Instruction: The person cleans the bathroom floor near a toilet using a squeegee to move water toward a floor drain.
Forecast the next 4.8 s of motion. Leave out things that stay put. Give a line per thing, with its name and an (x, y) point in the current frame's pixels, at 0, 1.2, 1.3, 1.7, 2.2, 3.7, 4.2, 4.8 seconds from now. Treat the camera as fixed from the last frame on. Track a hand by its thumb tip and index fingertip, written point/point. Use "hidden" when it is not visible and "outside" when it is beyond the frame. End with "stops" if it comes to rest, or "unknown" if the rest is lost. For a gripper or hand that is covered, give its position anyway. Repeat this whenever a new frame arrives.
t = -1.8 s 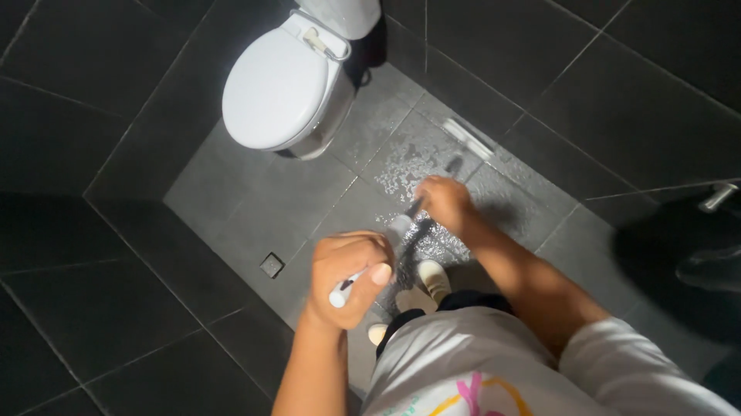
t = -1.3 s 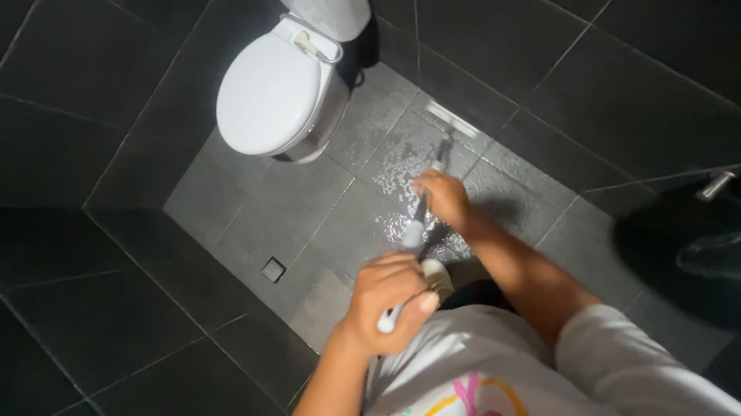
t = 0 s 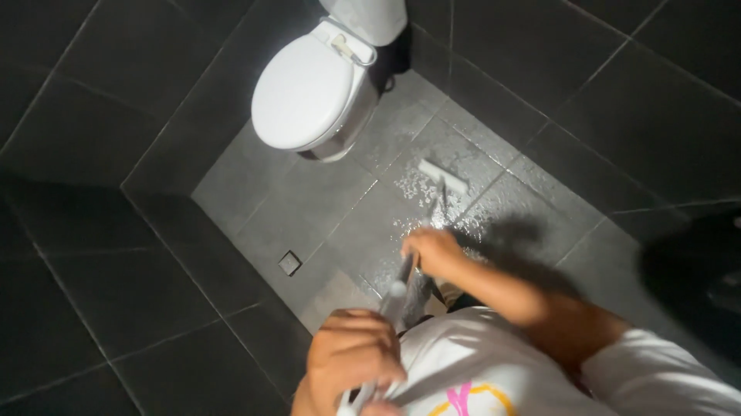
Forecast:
long-handled white floor squeegee: (443, 177) (341, 210) (334, 215) (330, 304) (276, 270) (234, 300) (219, 334) (227, 367)
left hand: (397, 407)/(392, 381) (393, 389)/(383, 383) (378, 385)/(371, 382) outside outside outside outside outside
right hand: (414, 254)/(407, 252) (376, 267)/(368, 260) (369, 281)/(362, 272) (355, 362)/(372, 354) (340, 322)/(345, 319) (321, 336)/(320, 336) (305, 365)/(313, 355) (318, 397)/(326, 387)

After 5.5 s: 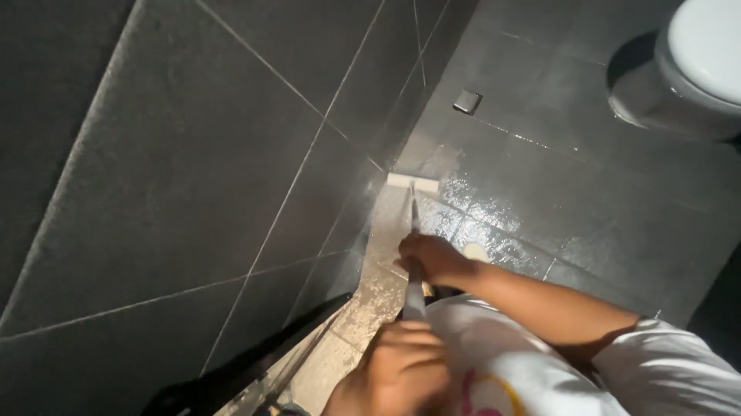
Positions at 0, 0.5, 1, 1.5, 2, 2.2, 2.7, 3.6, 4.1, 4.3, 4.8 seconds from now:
long-handled white floor squeegee: (413, 183) (415, 184) (455, 139) (471, 196) (497, 189) (510, 203) (524, 181) (554, 244) (610, 244) (538, 238) (526, 155)
left hand: (442, 392)/(443, 368) outside/(381, 402) (435, 338)/(432, 338) outside/(477, 391) (476, 375)/(465, 381) (498, 409)/(472, 396) (480, 344)/(480, 353) (477, 398)/(463, 394) (520, 360)/(498, 358) (485, 408)/(470, 410) (485, 328)/(483, 330)
right hand: (401, 262)/(411, 260) (387, 269)/(392, 265) (424, 218)/(433, 219) (448, 248)/(455, 254) (455, 253)/(457, 253) (470, 253)/(473, 258) (470, 242)/(476, 242) (478, 289)/(486, 287) (522, 278)/(521, 277) (468, 291)/(478, 289) (468, 238)/(463, 232)

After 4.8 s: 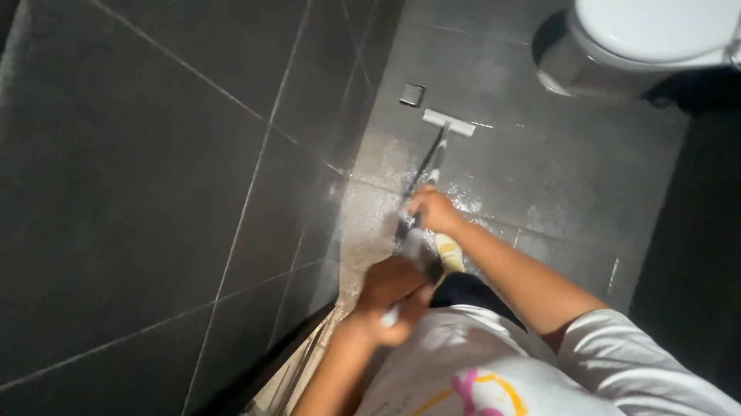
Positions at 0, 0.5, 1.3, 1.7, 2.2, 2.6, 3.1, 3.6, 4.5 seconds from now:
long-handled white floor squeegee: (448, 122) (424, 114) (399, 142) (429, 179) (506, 144) (556, 222) (605, 264) (668, 236) (695, 359)
left hand: (426, 290)/(424, 293) (435, 299)/(425, 310) (370, 310)/(363, 319) (349, 381)/(347, 365) (434, 261)/(426, 266) (460, 383)/(456, 374) (502, 398)/(498, 399) (554, 374)/(548, 375) outside
right hand: (420, 216)/(413, 211) (396, 215)/(404, 211) (364, 222)/(373, 222) (365, 257)/(378, 257) (429, 198)/(442, 205) (460, 261)/(469, 270) (477, 274)/(484, 285) (525, 260)/(532, 266) (542, 312)/(551, 331)

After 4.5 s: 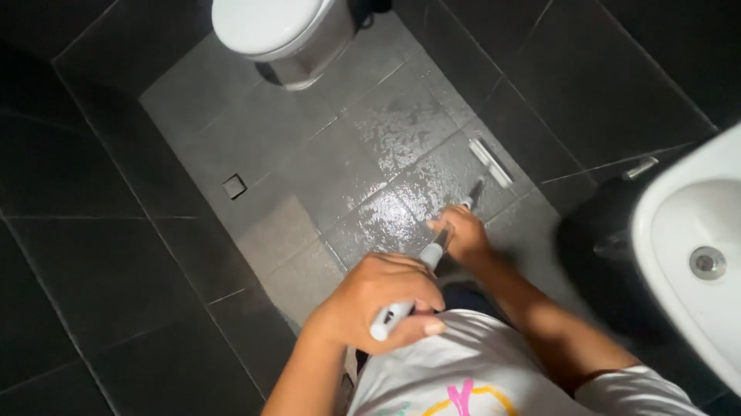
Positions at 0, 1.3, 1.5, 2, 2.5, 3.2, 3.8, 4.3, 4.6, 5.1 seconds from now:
long-handled white floor squeegee: (490, 163) (508, 163) (481, 208) (524, 184) (533, 172) (542, 188) (540, 213) (530, 204) (556, 205) (509, 216)
left hand: (438, 323)/(431, 312) (423, 358)/(424, 329) outside/(392, 393) (470, 343)/(466, 318) (468, 338)/(472, 314) (517, 383)/(528, 355) outside/(490, 415) (448, 410)/(450, 389) outside/(504, 389) outside/(449, 413)
right hand: (430, 224)/(447, 229) (429, 225)/(433, 230) (396, 262)/(409, 269) (448, 226)/(455, 230) (455, 222)/(463, 227) (478, 238)/(485, 246) (460, 274)/(459, 273) (430, 259)/(445, 263) (468, 260)/(472, 262) (418, 277)/(433, 280)

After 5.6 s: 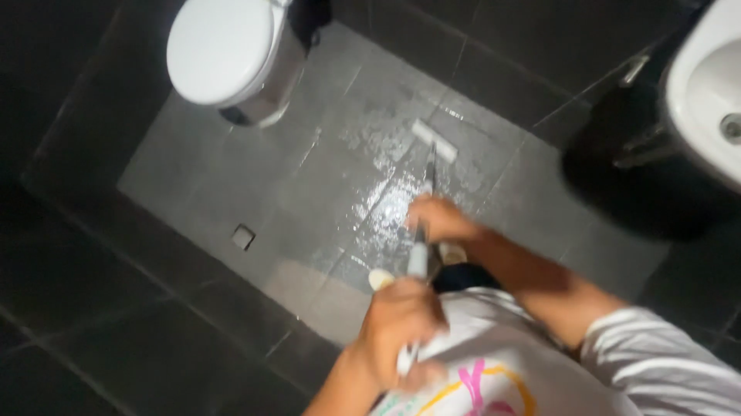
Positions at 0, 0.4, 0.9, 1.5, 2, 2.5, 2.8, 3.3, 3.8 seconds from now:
long-handled white floor squeegee: (434, 141) (397, 192) (388, 113) (360, 155) (275, 233) (284, 154) (233, 255) (270, 115) (250, 157)
left hand: (446, 369)/(435, 337) outside/(375, 406) (386, 301)/(394, 294) (367, 343)/(365, 325) outside (261, 341)/(270, 337) outside (281, 264)/(278, 264) (261, 310)/(259, 315)
right hand: (409, 221)/(421, 219) (375, 281)/(384, 273) (384, 203)/(389, 199) (366, 223)/(373, 220) (291, 306)/(291, 298) (316, 234)/(327, 228) (283, 320)/(294, 310) (326, 205)/(334, 202) (304, 244)/(291, 245)

